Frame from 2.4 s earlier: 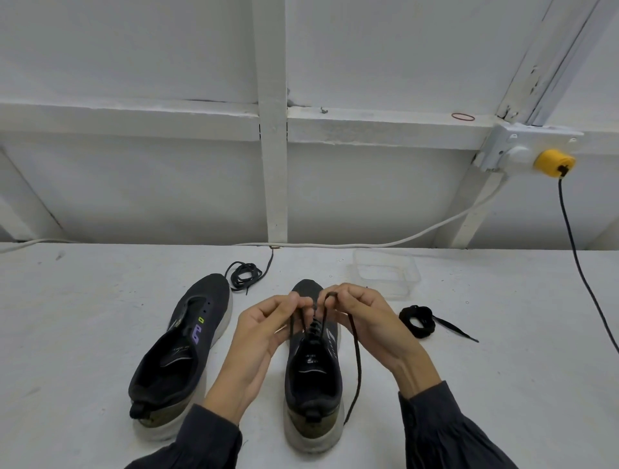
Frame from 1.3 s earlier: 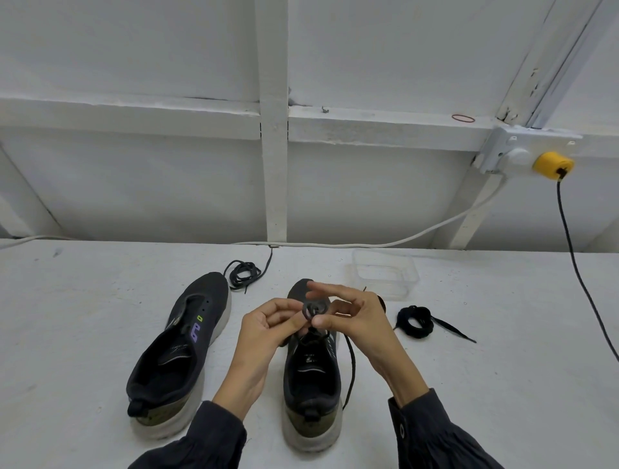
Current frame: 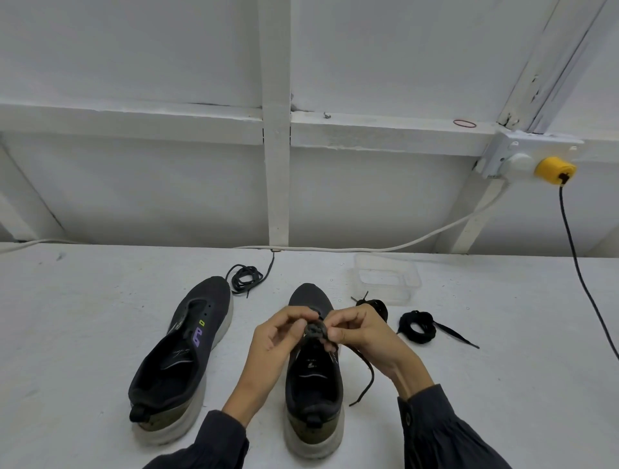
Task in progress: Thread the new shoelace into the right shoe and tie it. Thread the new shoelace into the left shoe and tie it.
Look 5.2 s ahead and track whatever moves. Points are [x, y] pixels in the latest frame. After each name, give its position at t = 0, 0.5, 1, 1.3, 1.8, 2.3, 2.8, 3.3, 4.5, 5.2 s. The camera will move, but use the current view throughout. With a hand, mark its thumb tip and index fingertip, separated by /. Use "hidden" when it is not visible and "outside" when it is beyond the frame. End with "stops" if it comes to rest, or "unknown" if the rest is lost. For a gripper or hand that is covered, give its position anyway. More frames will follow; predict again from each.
dark gray sneaker with olive heel: [313, 371] [313, 371] [313, 371] [313, 371] [313, 371] [317, 374] [327, 381] [321, 359] stops
dark gray shoelace: [316, 331] [315, 327] [315, 341] [315, 341] [315, 341] [315, 335] [324, 339] [317, 346] stops
dark sneaker with purple markings: [181, 358] [181, 358] [181, 358] [181, 358] [181, 358] [181, 358] [181, 358] [181, 358] [178, 377] [182, 373]
thin black shoelace: [247, 277] [247, 277] [247, 277] [247, 277] [247, 277] [247, 277] [247, 277] [247, 277] [247, 277] [233, 284]
left hand: [309, 321]/[316, 318] [301, 326]/[302, 321] [257, 332]/[257, 332] [252, 333]/[254, 333] [259, 328]/[259, 311] [302, 338]/[295, 314] [312, 343]/[305, 318] [246, 309]/[253, 285] [175, 338]/[175, 315] [153, 304]/[166, 295]
right hand: [322, 334]/[318, 335] [324, 328]/[323, 317] [361, 343]/[359, 338] [363, 346]/[363, 342] [356, 311]/[353, 297] [322, 327]/[334, 307] [331, 333]/[341, 312] [340, 307]/[355, 277] [190, 332]/[210, 310] [242, 280]/[246, 278]

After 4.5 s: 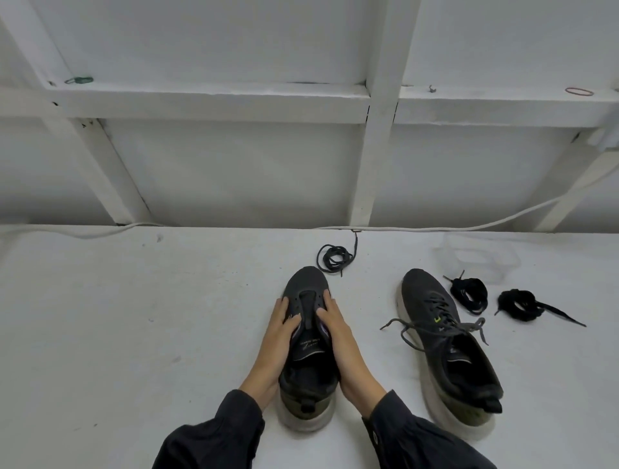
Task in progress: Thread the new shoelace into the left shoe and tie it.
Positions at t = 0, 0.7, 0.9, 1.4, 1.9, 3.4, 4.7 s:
thin black shoelace: [336, 257] [325, 263] [313, 245] [272, 248] [268, 259] [293, 248] [315, 269]
left hand: [299, 313]/[288, 292] [271, 281]/[280, 273] [286, 255]/[277, 245] [247, 242]/[255, 241] [240, 251]/[248, 253] [251, 263]/[256, 258] [211, 287]/[208, 272]
right hand: [318, 307]/[324, 288] [335, 259]/[336, 257] [316, 237]/[317, 238] [348, 207]/[342, 205] [352, 229]/[351, 228] [383, 194]/[375, 194] [443, 229]/[440, 224]

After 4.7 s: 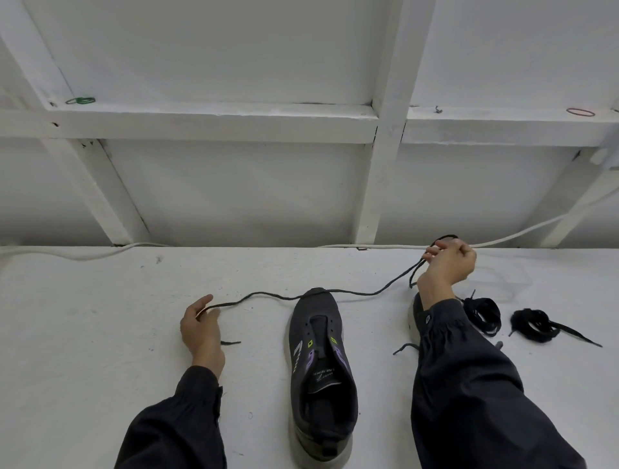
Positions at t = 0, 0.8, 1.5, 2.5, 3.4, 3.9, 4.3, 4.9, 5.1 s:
thin black shoelace: [324, 291] [311, 221] [332, 246] [332, 246] [343, 254] stops
left hand: [215, 312]/[211, 296] [244, 225]/[244, 203] [298, 279]/[289, 259] [287, 300]/[299, 298] [314, 317]/[326, 318] [323, 321]/[326, 318] [325, 322]/[327, 319] [331, 329]/[330, 324] [326, 325]/[329, 324]
right hand: [454, 249]/[451, 244] [369, 204]/[364, 196] [305, 283]/[305, 297] [337, 317]/[319, 279] [346, 315]/[344, 318] [336, 313]/[334, 313] [336, 313]/[334, 315] [332, 326]/[333, 322] [328, 322]/[332, 323]

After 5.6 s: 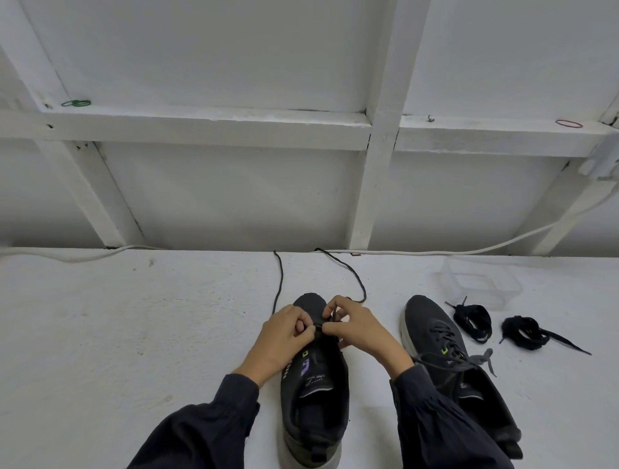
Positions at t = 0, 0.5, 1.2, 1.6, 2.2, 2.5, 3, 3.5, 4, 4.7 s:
left hand: [311, 327]/[311, 329] [244, 360]/[275, 348] [291, 329]/[294, 331] [290, 331]/[293, 333] [302, 332]/[299, 328] [305, 336]/[305, 319] [304, 334]/[303, 319] [308, 322]/[304, 320] [307, 314]/[308, 310] [331, 325]/[326, 315]
right hand: [323, 327]/[323, 318] [313, 318]/[308, 317] [304, 332]/[300, 326] [303, 333]/[300, 325] [305, 327]/[304, 330] [301, 330]/[305, 328] [313, 310]/[313, 309] [306, 324]/[312, 308] [315, 314]/[314, 307] [313, 312]/[313, 309]

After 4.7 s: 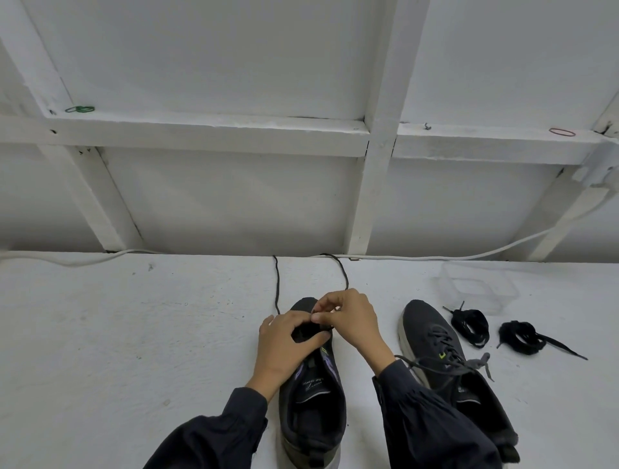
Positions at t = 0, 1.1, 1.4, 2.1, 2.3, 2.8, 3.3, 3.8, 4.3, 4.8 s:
thin black shoelace: [339, 264] [340, 263] [340, 262] [341, 261] [341, 261] [309, 292] [307, 279] [304, 284] [305, 278] [306, 257]
left hand: [330, 329]/[325, 319] [324, 328]/[320, 318] [325, 328]/[318, 327] [324, 324]/[325, 312] [325, 325]/[327, 317] [326, 328]/[326, 322] [323, 321]/[325, 325] [315, 316]/[323, 322] [329, 325]/[325, 327] [327, 326]/[324, 327]
right hand: [312, 316]/[312, 312] [315, 317]/[312, 316] [310, 311]/[306, 310] [308, 311]/[302, 309] [311, 312]/[304, 311] [309, 282]/[305, 282] [309, 259]/[304, 256] [295, 309]/[297, 308] [301, 288]/[309, 294] [305, 223]/[309, 232]

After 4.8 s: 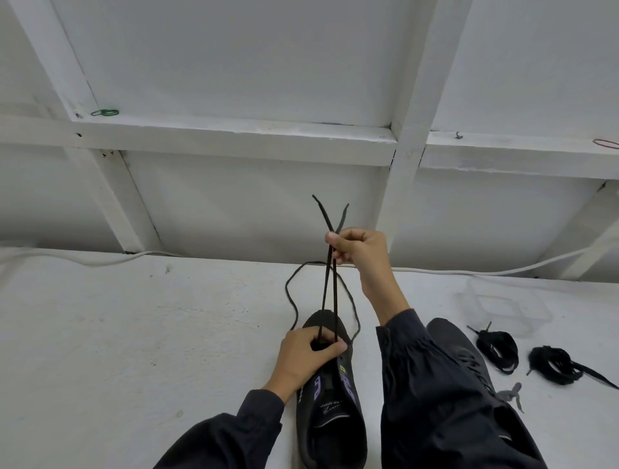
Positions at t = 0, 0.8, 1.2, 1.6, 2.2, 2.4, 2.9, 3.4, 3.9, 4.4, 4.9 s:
thin black shoelace: [330, 276] [328, 297] [326, 290] [314, 302] [346, 301] [334, 309] [322, 305] [322, 301] [322, 299] [326, 271] [325, 258]
left hand: [346, 343]/[342, 344] [346, 342]/[343, 343] [345, 343]/[341, 343] [345, 339]/[339, 347] [344, 342]/[343, 344] [344, 340]/[344, 342] [345, 340]/[339, 338] [346, 346]/[341, 337] [346, 347]/[315, 307] [344, 351]/[318, 311] [344, 351]/[324, 313]
right hand: [326, 235]/[330, 245] [326, 290]/[336, 303] [322, 245]/[327, 253] [333, 307]/[333, 307] [390, 271]/[379, 266] [369, 294]/[365, 286] [319, 323]/[326, 329] [316, 296]/[321, 305] [314, 294]/[320, 303] [320, 235]/[329, 243] [335, 203]/[330, 203]

